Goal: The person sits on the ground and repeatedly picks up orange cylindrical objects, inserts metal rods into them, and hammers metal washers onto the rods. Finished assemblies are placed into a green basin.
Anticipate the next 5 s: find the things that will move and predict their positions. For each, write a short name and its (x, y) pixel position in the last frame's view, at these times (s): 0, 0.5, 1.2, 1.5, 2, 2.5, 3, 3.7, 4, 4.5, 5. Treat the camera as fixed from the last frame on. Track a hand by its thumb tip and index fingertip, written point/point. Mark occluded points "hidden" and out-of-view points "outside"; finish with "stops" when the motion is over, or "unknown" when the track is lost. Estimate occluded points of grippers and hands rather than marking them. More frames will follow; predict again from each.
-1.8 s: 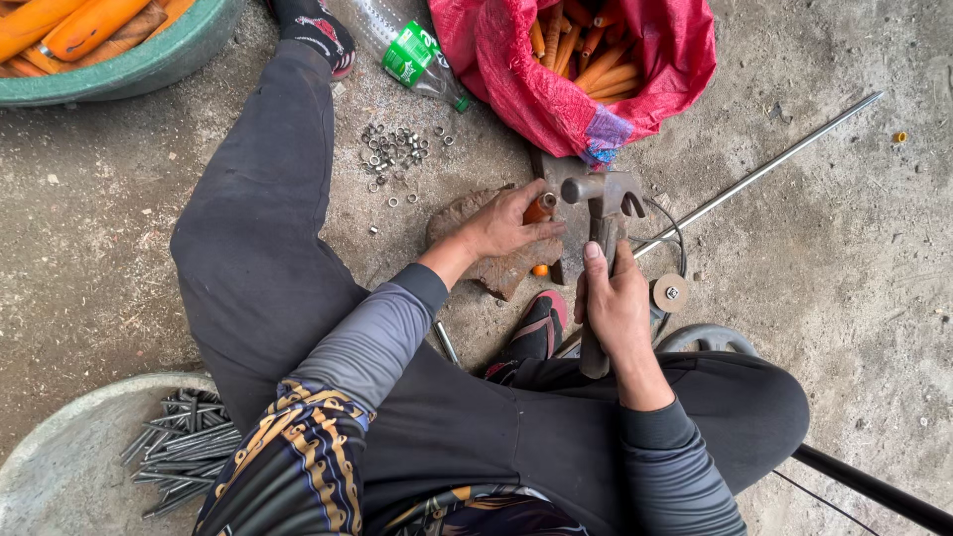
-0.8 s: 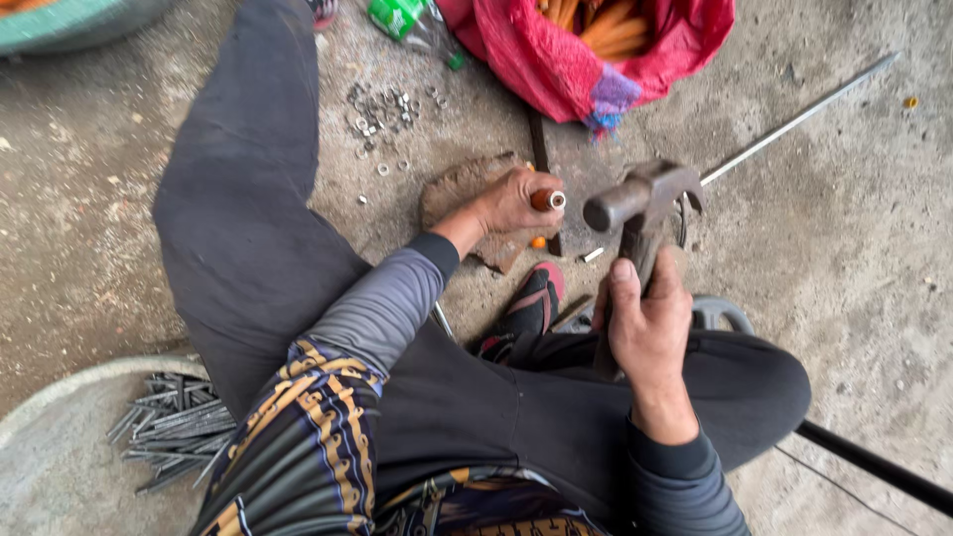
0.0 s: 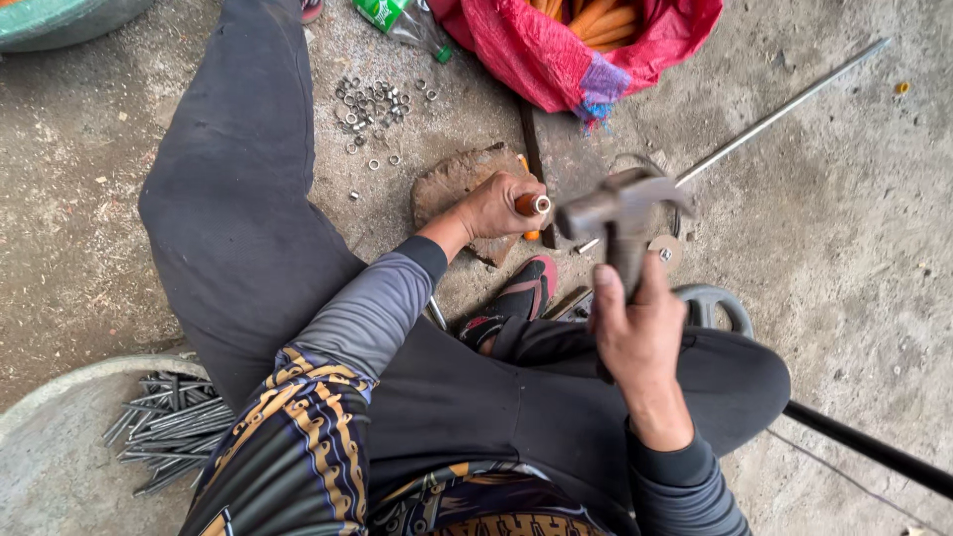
claw hammer: (624, 261) (605, 250) (598, 253) (596, 250) (620, 251) (612, 245) (600, 231) (510, 237) (512, 244) (513, 255) (516, 241)
orange wooden handle: (527, 205) (526, 209) (512, 201) (523, 188) (523, 201) (527, 204) (516, 193) (509, 169) (488, 165) outside outside
small metal ring: (542, 204) (541, 186) (540, 157) (539, 173) (537, 196) (538, 201) (536, 180) (538, 80) (509, 76) outside outside
left hand: (544, 222)/(536, 217) (542, 226)/(547, 208) (545, 197)/(539, 177) (550, 202)/(553, 171) (545, 220)/(538, 212) (545, 223)/(539, 219) (542, 203)/(532, 177) (506, 105)/(544, 137) (476, 105)/(517, 122) outside (358, 136)/(360, 121)
right hand: (602, 271)/(614, 285) (584, 261)/(602, 266) (593, 239)/(586, 258) (585, 242)/(582, 260) (599, 255)/(605, 261) (590, 246)/(604, 254) (596, 213)/(587, 237) (497, 236)/(524, 239) (498, 235)/(522, 235) (497, 239)/(517, 236) (512, 199)/(522, 203)

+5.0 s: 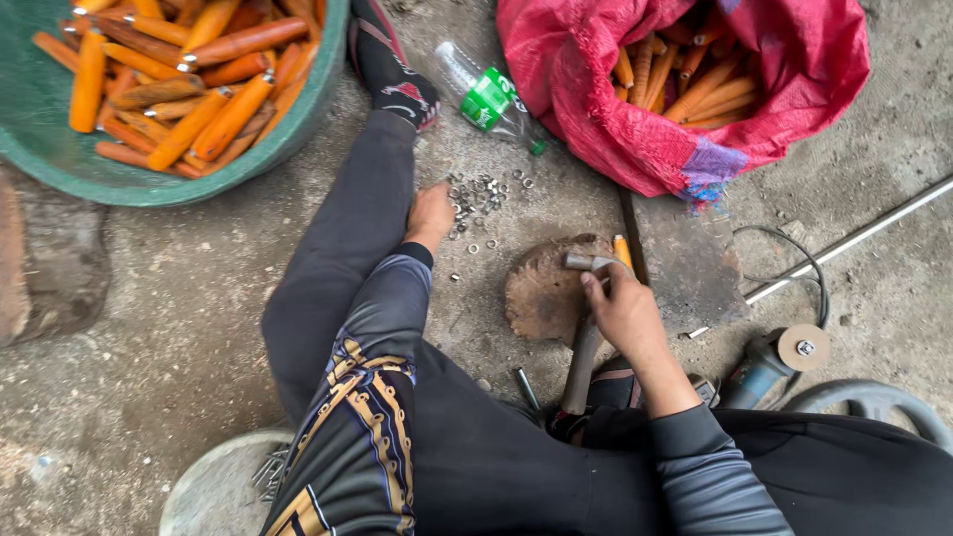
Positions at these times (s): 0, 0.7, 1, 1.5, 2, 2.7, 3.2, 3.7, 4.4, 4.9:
claw hammer: (591, 320) (589, 330) (589, 330) (589, 330) (589, 330) (589, 330) (592, 307) (686, 336) (730, 363) (710, 363)
orange wooden handle: hidden (687, 122) (689, 108) (655, 176) (610, 313) (597, 307) (580, 290) (602, 296) (613, 286) (615, 290)
small metal ring: hidden hidden hidden (552, 141) (569, 263) (575, 268) (574, 251) (608, 292) (620, 284) (622, 287)
left hand: (446, 206)/(449, 191) (450, 192)/(439, 183) (473, 170)/(460, 164) (540, 149)/(549, 137) (558, 263)/(571, 249) (566, 273)/(579, 261) (609, 284)/(602, 257) (634, 310)/(618, 305) (638, 305)/(609, 290) (639, 308)/(614, 292)
right hand: (585, 278)/(599, 279) (693, 131)/(703, 129) (667, 107)/(683, 124) (644, 212)/(664, 209) (608, 348)/(635, 333) (594, 347)/(614, 328) (582, 314)/(623, 307) (675, 337)/(670, 348) (694, 398)/(707, 401) (676, 391)/(694, 396)

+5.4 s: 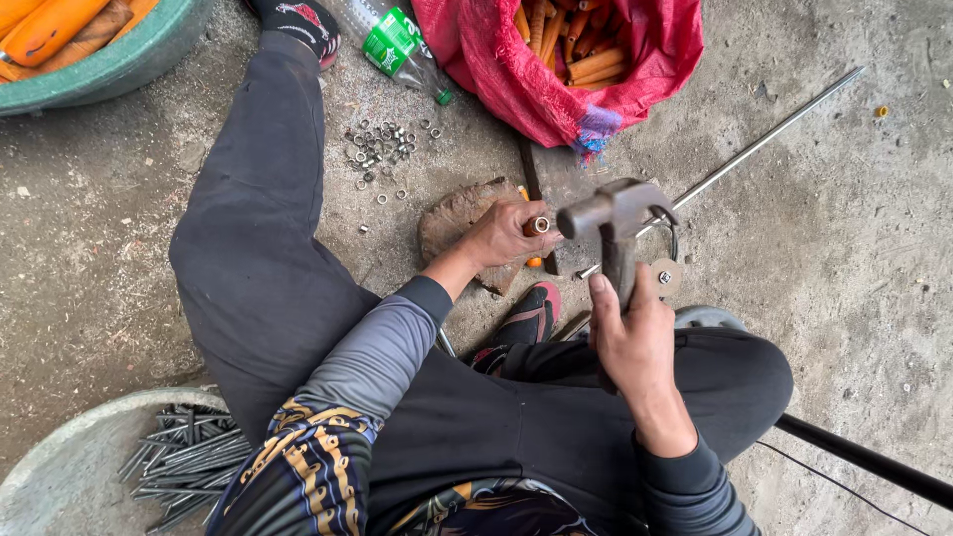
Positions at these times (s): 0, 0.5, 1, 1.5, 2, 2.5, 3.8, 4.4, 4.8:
claw hammer: (618, 265) (604, 275) (607, 280) (570, 276) (571, 278) (569, 275) (504, 258) (509, 270) (509, 270)
orange wooden handle: (535, 226) (534, 212) (540, 227) (527, 241) hidden hidden (277, 39) outside outside
small metal ring: (542, 225) (546, 204) (552, 224) hidden hidden hidden (172, 25) hidden hidden
left hand: (558, 239)/(540, 229) (564, 232)/(537, 200) (565, 249)/(544, 227) (553, 251)/(548, 230) (554, 254)/(555, 225) (552, 252)/(556, 215) (179, 19)/outside (503, 103)/(510, 100) (522, 112)/(524, 95)
right hand: (596, 284)/(609, 297) (591, 277)/(587, 291) (586, 284)/(588, 296) (553, 277)/(582, 268) (554, 279)/(580, 273) (550, 281)/(575, 280) (498, 256)/(516, 246) (584, 242)/(591, 223) (574, 238)/(578, 220)

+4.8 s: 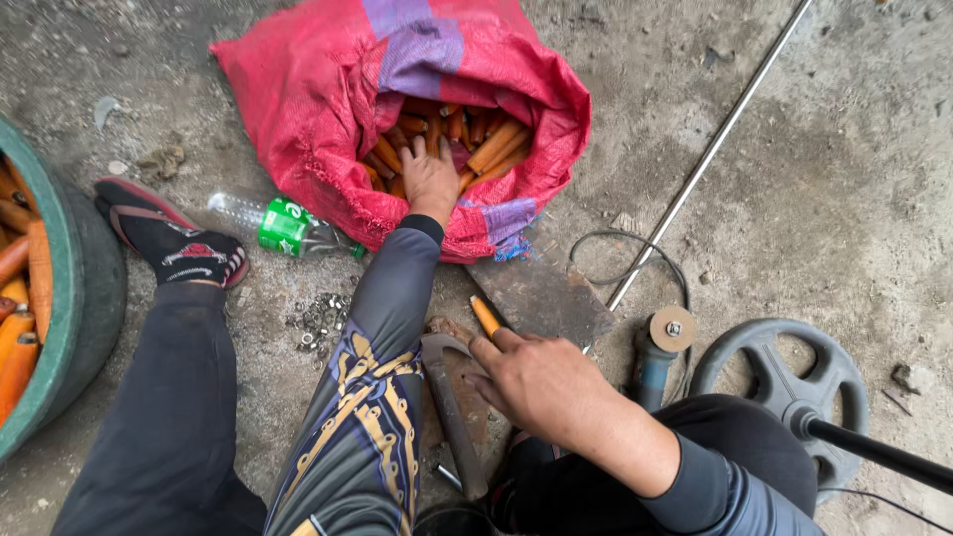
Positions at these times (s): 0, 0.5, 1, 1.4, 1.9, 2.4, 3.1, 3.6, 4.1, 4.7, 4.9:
orange wooden handle: hidden (445, 233) (437, 354) (434, 382) (442, 377) (439, 378) (444, 372) stops
left hand: (447, 153)/(443, 132) (423, 237)/(419, 220) (333, 340)/(332, 339) (354, 360)/(353, 337) (361, 332)/(346, 322) (381, 330)/(366, 310) (310, 323)/(295, 316) (350, 313)/(349, 314) (364, 311)/(360, 291) (361, 306)/(355, 286) (373, 316)/(372, 299)
right hand: (474, 384)/(481, 347) (462, 355)/(481, 281) (433, 394)/(464, 372) (425, 420)/(449, 377) (432, 410)/(457, 373) (428, 410)/(453, 367) (433, 406)/(459, 366) stops

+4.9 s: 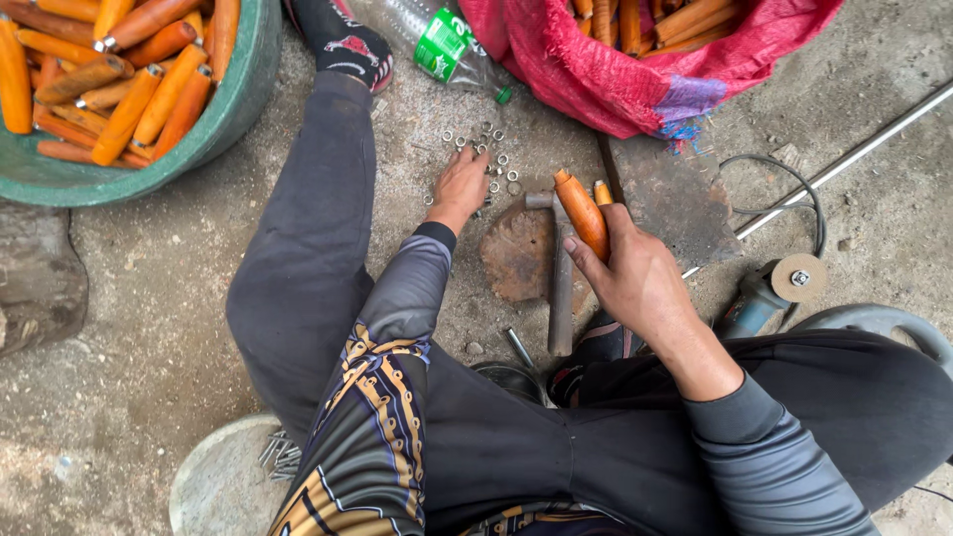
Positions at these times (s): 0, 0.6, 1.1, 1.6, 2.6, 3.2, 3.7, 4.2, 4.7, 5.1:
orange wooden handle: (584, 216) (581, 211) (555, 206) (562, 225) (569, 214) (563, 207) (570, 204) (571, 205) (583, 209) (584, 217)
small metal ring: hidden hidden hidden hidden hidden hidden (530, 152) (533, 160) (549, 180) (568, 195)
left hand: (483, 177)/(487, 159) (493, 168)/(487, 155) (492, 140)/(502, 149) (519, 179)/(522, 181) (473, 203)/(474, 183) (469, 158)/(465, 142) (513, 155)/(532, 141) (523, 168)/(533, 148) (546, 195)/(551, 170) (574, 212)/(577, 184)
right hand: (568, 243)/(600, 217) (565, 233)/(598, 216) (547, 233)/(572, 194) (557, 253)/(579, 217) (561, 240)/(584, 211) (553, 230)/(575, 196) (559, 230)/(584, 185) (561, 232)/(588, 186) (569, 236)/(593, 187) (559, 236)/(589, 185)

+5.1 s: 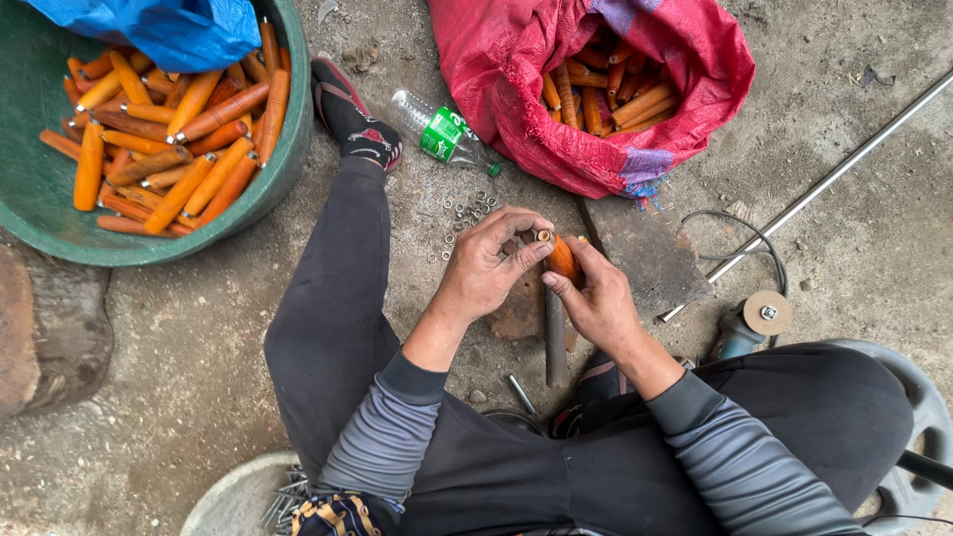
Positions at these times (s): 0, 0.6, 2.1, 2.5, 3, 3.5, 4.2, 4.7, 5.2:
claw hammer: (554, 302) (554, 302) (554, 302) (554, 302) (554, 302) (597, 295) (598, 290) (595, 294) (589, 301)
orange wooden handle: (560, 259) (559, 247) (547, 248) (554, 245) (558, 247) (540, 238) (554, 262) (556, 267) (550, 273)
small metal ring: hidden hidden (517, 214) (529, 210) (545, 223) (542, 230) hidden hidden hidden
left hand: (549, 248)/(549, 226) (472, 245)/(466, 221) (508, 211)/(512, 205) (521, 208)/(526, 203) (578, 248)/(577, 225) (571, 236)/(555, 242) (579, 267)/(574, 246) (581, 270)/(574, 244) (579, 273)/(581, 248)
right hand: (541, 275)/(562, 235) (545, 266)/(565, 234) (543, 269)/(563, 235) (545, 264)/(565, 234) (551, 273)/(570, 223) (583, 290)/(605, 289) (584, 306)/(614, 304) (580, 313)/(614, 309) (578, 314)/(610, 311)

